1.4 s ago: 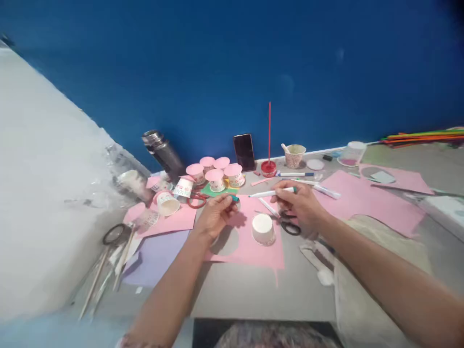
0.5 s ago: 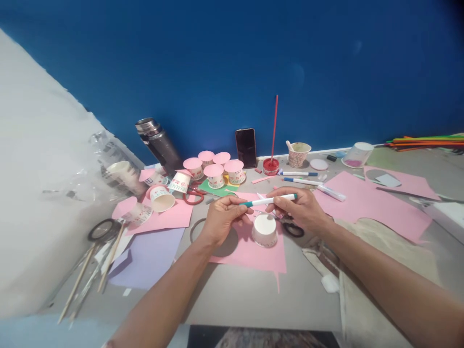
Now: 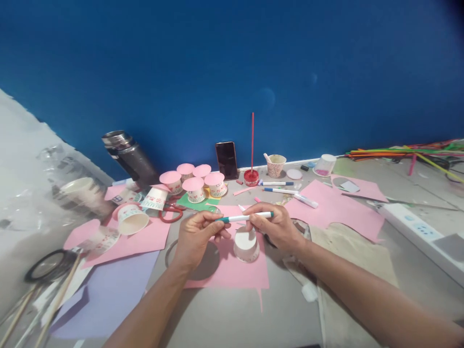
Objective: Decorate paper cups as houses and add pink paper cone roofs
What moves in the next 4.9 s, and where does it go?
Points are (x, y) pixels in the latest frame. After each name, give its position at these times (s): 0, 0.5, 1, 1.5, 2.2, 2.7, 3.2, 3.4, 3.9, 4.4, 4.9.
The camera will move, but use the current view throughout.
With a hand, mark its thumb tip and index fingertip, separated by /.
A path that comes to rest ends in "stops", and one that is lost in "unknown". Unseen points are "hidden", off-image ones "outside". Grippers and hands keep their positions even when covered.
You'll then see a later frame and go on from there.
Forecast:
white paper cup with house drawings: (246, 245) (246, 245) (250, 239) (237, 228) (233, 228) (233, 226) (234, 225) (234, 225) (234, 223) (228, 222) (236, 223)
long red paintbrush: (252, 145) (252, 145) (252, 145) (252, 145) (248, 145) (268, 160) (273, 148) (276, 147) (296, 168) (301, 197) (284, 216)
white marker with teal end: (248, 217) (275, 190) (272, 191) (270, 193) (275, 195) stops
teal marker cap: (225, 220) (261, 189) stops
left hand: (226, 221)/(221, 220) (228, 230)/(227, 219) (242, 249)/(252, 223) (224, 239)/(228, 213) (232, 236)/(234, 217) (220, 236)/(231, 213) (219, 237)/(230, 213) (217, 240)/(231, 212) (223, 238)/(231, 210) (229, 236)/(223, 208) (233, 248)/(227, 207)
right hand: (248, 216)/(243, 218) (282, 181)/(276, 184) (281, 192)/(278, 191) (279, 189)/(275, 194) (249, 148)/(251, 152) (262, 162)/(262, 170) (265, 152)/(265, 162) (267, 148)/(268, 156) (291, 162)/(292, 169) (296, 191)/(289, 195) (266, 225)/(265, 200)

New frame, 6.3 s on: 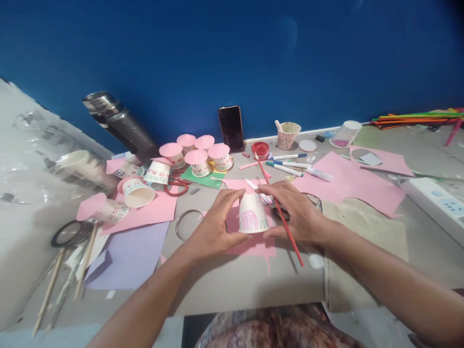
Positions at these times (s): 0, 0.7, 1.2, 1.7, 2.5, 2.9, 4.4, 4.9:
white paper cup with house drawings: (253, 214) (243, 201) (245, 198) (247, 200) (246, 199) hidden (253, 207) (254, 208)
long red paintbrush: (280, 211) (329, 177) (341, 82) (291, 133) (393, 261) (369, 239) (357, 240) (393, 254)
cream cloth bag with stripes: (355, 251) (355, 251) (355, 251) (355, 251) (355, 251) (356, 251) (332, 254) (337, 241)
left hand: (246, 230)/(248, 192) (237, 221)/(237, 186) (247, 214)/(236, 183) stops
right hand: (261, 241)/(255, 190) (321, 169)/(305, 178) (380, 34)/(331, 76) (305, 107)/(280, 123) (371, 246)/(365, 236) (352, 236)/(345, 227) (340, 247)/(336, 226) (370, 235)/(383, 222)

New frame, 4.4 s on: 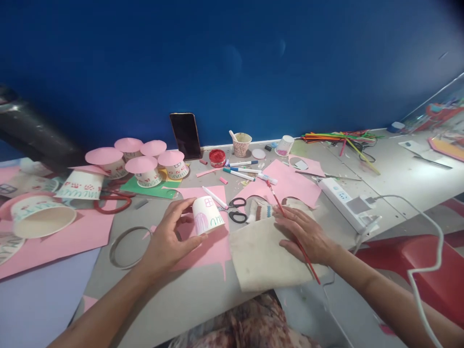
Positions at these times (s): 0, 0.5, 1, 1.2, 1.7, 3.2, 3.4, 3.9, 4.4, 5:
white paper cup with house drawings: (207, 216) (209, 216) (204, 212) (196, 208) (191, 206) (193, 209) stops
long red paintbrush: (292, 231) (313, 237) (246, 175) (257, 173) (250, 165) (255, 165) (256, 163) stops
cream cloth bag with stripes: (276, 246) (279, 234) (274, 235) stops
left hand: (205, 229)/(196, 200) (208, 229)/(198, 200) (203, 227)/(193, 197) (195, 226)/(183, 195) (186, 226)/(177, 193) (187, 231)/(184, 195) stops
right hand: (282, 239)/(278, 222) (300, 225)/(307, 214) (233, 158)/(223, 155) (242, 163)/(228, 165) (237, 164)/(237, 170) (233, 169)/(236, 179) (233, 169)/(236, 179) (235, 168)/(237, 178) (231, 171)/(233, 181) (235, 168)/(237, 177)

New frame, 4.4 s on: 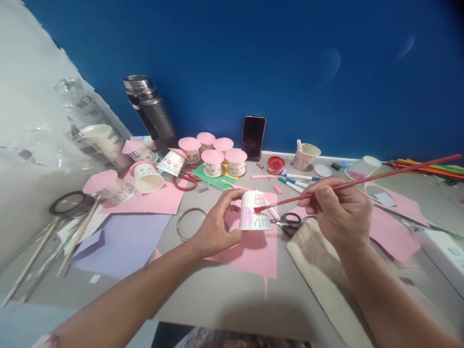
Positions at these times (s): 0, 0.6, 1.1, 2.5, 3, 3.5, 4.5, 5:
left hand: (240, 232)/(250, 193) (241, 230)/(249, 193) (244, 228)/(247, 191) (247, 228)/(247, 192) (245, 230)/(248, 192) (251, 228)/(248, 190) stops
right hand: (316, 183)/(310, 195) (320, 182)/(314, 192) (330, 177)/(321, 188) (328, 177)/(318, 188) (326, 179)/(317, 190) (329, 177)/(319, 188) (338, 174)/(325, 185) (333, 175)/(320, 188)

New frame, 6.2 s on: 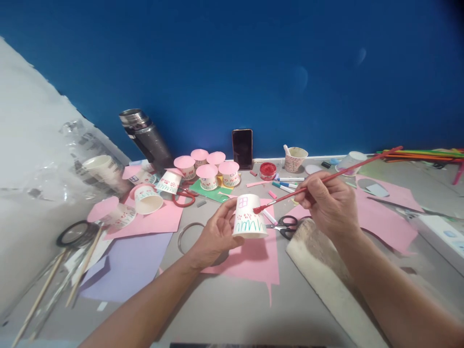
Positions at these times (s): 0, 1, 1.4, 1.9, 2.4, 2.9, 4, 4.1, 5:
long red paintbrush: (328, 179) (333, 179) (334, 179) (334, 180) (341, 178) (285, 230) (338, 192) (330, 194) (322, 202)
left hand: (249, 241)/(243, 200) (248, 240)/(241, 199) (248, 241)/(241, 199) (249, 241)/(243, 201) (248, 241)/(242, 200) (248, 243)/(241, 198) (243, 234)/(241, 195) stops
right hand: (311, 176)/(305, 188) (313, 179)/(306, 190) (315, 177)/(307, 189) (311, 180)/(305, 191) (319, 175)/(311, 186) (255, 247)/(257, 198) (321, 185)/(306, 193) (314, 191)/(303, 199) (299, 202)/(294, 209)

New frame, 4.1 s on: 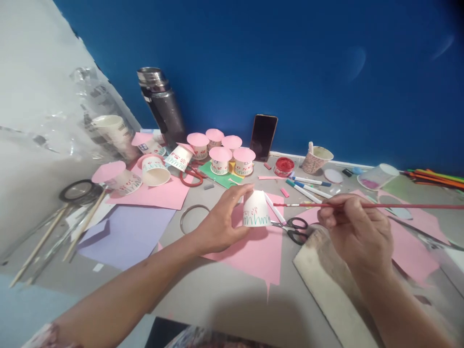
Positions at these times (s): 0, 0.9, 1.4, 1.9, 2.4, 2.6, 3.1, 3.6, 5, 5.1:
white paper cup with house drawings: (256, 209) (259, 214) (260, 214) (261, 215) (261, 212) (261, 212) (263, 215) stops
long red paintbrush: (368, 205) (359, 213) (362, 211) (368, 208) (372, 208) (370, 210) (375, 208) (375, 207) (380, 208) (381, 207)
left hand: (252, 226)/(257, 186) (253, 229)/(263, 191) (252, 228)/(261, 192) (250, 229)/(261, 193) (252, 227)/(259, 192) (251, 228)/(259, 192) (253, 230)/(261, 194) stops
right hand: (348, 198)/(330, 204) (328, 206)/(317, 213) (329, 206)/(320, 212) (334, 203)/(325, 210) (338, 204)/(327, 210) (335, 205)/(325, 211) (337, 202)/(326, 209) (336, 203)/(326, 209) (343, 202)/(331, 209) (345, 202)/(332, 209)

